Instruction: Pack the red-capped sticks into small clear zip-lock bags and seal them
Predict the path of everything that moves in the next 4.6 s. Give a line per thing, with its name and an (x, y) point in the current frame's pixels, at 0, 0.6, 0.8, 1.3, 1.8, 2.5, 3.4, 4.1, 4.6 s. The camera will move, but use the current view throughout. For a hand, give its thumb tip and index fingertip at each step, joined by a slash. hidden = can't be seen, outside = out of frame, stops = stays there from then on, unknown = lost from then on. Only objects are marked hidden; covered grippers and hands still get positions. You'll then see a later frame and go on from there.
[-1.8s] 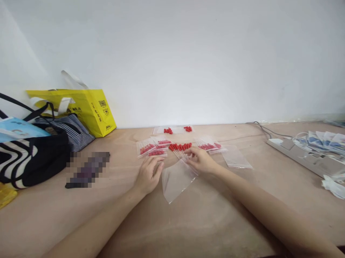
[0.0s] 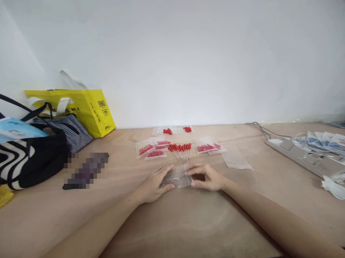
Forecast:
red-capped stick: hidden hidden (179, 151) (205, 155) (185, 169) (175, 178) stops
red-capped stick: hidden hidden hidden hidden hidden hidden (178, 151) (204, 161) (189, 170)
left hand: (173, 186)/(173, 167) (173, 186)/(174, 168) (172, 186)/(174, 169) (173, 185)/(173, 168) (173, 184)/(173, 168) (166, 187)/(168, 168) (163, 191)/(167, 171) (165, 187)/(167, 168) (164, 191)/(168, 170)
right hand: (192, 185)/(185, 176) (173, 146)/(177, 145) (175, 145)/(177, 146) (209, 145)/(211, 145) (193, 163)/(198, 163) (192, 165)/(189, 165) (176, 149)/(178, 152) (201, 158)/(210, 150) (193, 168)/(194, 166)

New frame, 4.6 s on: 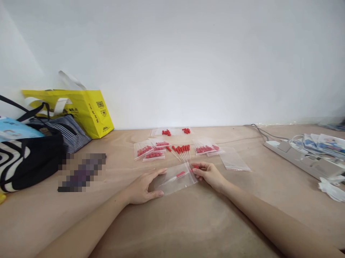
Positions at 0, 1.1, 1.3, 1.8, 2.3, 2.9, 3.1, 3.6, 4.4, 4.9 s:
red-capped stick: (188, 171) (175, 179) (175, 179) (175, 178) (174, 176) hidden hidden hidden hidden hidden
red-capped stick: (173, 154) (172, 153) (172, 153) (207, 157) (194, 168) (179, 181) stops
red-capped stick: hidden hidden hidden hidden hidden hidden hidden (180, 152) (203, 164) (196, 164)
right hand: (192, 170)/(193, 167) (173, 153)/(173, 152) (169, 152)/(170, 149) (205, 153)/(214, 143) (201, 160)/(200, 160) (190, 178)/(189, 179) (191, 175)/(190, 179) (172, 148)/(175, 146) (209, 149)/(209, 152) (206, 154)/(208, 157)

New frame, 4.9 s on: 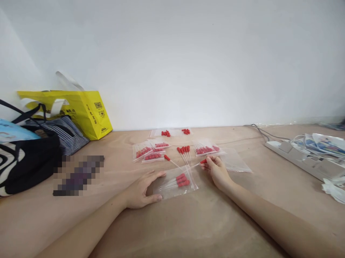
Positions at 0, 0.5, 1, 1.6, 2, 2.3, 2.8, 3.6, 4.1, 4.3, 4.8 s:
red-capped stick: (196, 166) (178, 174) (174, 178) (175, 177) (175, 178) (175, 176) (175, 175) hidden hidden hidden hidden
red-capped stick: (172, 161) (172, 161) (172, 161) (172, 161) (171, 160) (200, 148) (204, 165) (189, 176) (180, 181) (178, 181) (176, 183)
right hand: (206, 155)/(208, 158) (187, 170)/(188, 168) (182, 171)/(184, 170) (183, 154)/(182, 153) (168, 158)/(167, 154) (204, 139)/(206, 135) (208, 157)/(210, 156) (195, 170)/(201, 168) (191, 174)/(195, 174) (189, 176)/(193, 178) (187, 184)/(190, 184)

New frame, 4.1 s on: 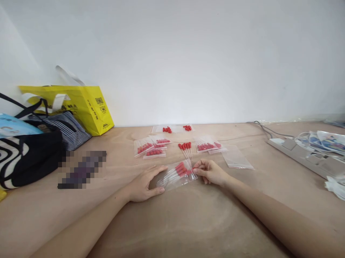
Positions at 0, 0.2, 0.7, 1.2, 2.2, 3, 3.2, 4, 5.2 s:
small clear zip-lock bag: (175, 176) (175, 176) (174, 176) (177, 178) (178, 173) (173, 167) (174, 166) stops
red-capped stick: (181, 176) (179, 177) (177, 179) (176, 182) hidden hidden hidden hidden hidden
left hand: (164, 190)/(168, 169) (165, 191)/(168, 169) (164, 191)/(168, 169) (161, 179)/(170, 173) (168, 172)/(171, 165) (162, 182)/(168, 177) (163, 182)/(167, 176) (161, 175)/(166, 175) (175, 173)/(177, 174)
right hand: (192, 170)/(196, 170) (190, 172)/(194, 174) (188, 179)/(191, 180) (198, 170)/(194, 165) (193, 182)/(188, 169) (187, 177)/(184, 177) (186, 174)/(184, 175) (188, 171)/(186, 172) (182, 172)/(180, 174)

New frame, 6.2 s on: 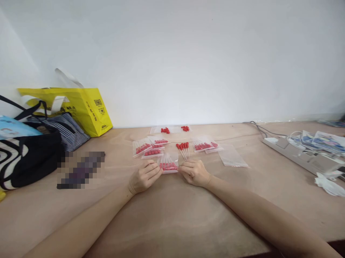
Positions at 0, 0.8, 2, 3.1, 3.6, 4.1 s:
small clear zip-lock bag: (169, 163) (171, 165) (199, 145) stops
small clear zip-lock bag: (233, 156) (233, 156) (231, 158) (177, 187) (174, 186) (175, 183)
left hand: (159, 172)/(165, 173) (161, 174)/(163, 176) (162, 176)/(164, 177) (156, 167)/(162, 161) (175, 194)/(179, 175) (175, 190)/(178, 174)
right hand: (182, 171)/(179, 173) (173, 172)/(172, 173) (226, 152)/(221, 149) (173, 175)/(172, 166) (197, 180)/(195, 180) (195, 184)/(190, 181)

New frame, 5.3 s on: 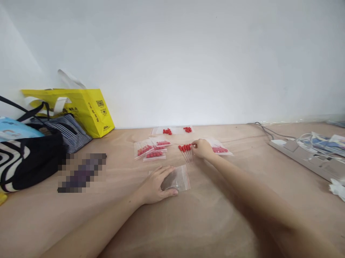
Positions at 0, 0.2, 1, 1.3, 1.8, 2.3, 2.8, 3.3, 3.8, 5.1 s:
red-capped stick: (191, 151) (192, 152) (196, 163) (183, 174) (175, 183) (176, 183) (175, 182) (176, 182) (175, 180) (174, 179)
red-capped stick: (189, 153) (189, 153) (189, 153) (189, 153) (189, 153) (189, 153) (202, 158) (201, 166) (183, 181) (176, 182)
red-capped stick: hidden hidden (186, 153) (186, 153) (186, 153) (186, 153) (186, 153) (186, 153) (186, 153) (193, 148)
left hand: (177, 193)/(176, 170) (177, 193)/(176, 170) (177, 192)/(175, 170) (178, 190)/(177, 168) (171, 190)/(172, 176) (169, 192)/(172, 174) (169, 192)/(172, 173) (169, 191)/(172, 172) (168, 190)/(172, 172) (164, 192)/(168, 175)
right hand: (192, 148)/(191, 149) (191, 144)/(191, 144) (205, 151)/(206, 152) (190, 169)/(193, 168) (189, 174)/(186, 178) (187, 148)/(187, 147) (204, 142)/(204, 142) (207, 152)/(209, 154) (192, 180)/(193, 177) (194, 138)/(194, 138)

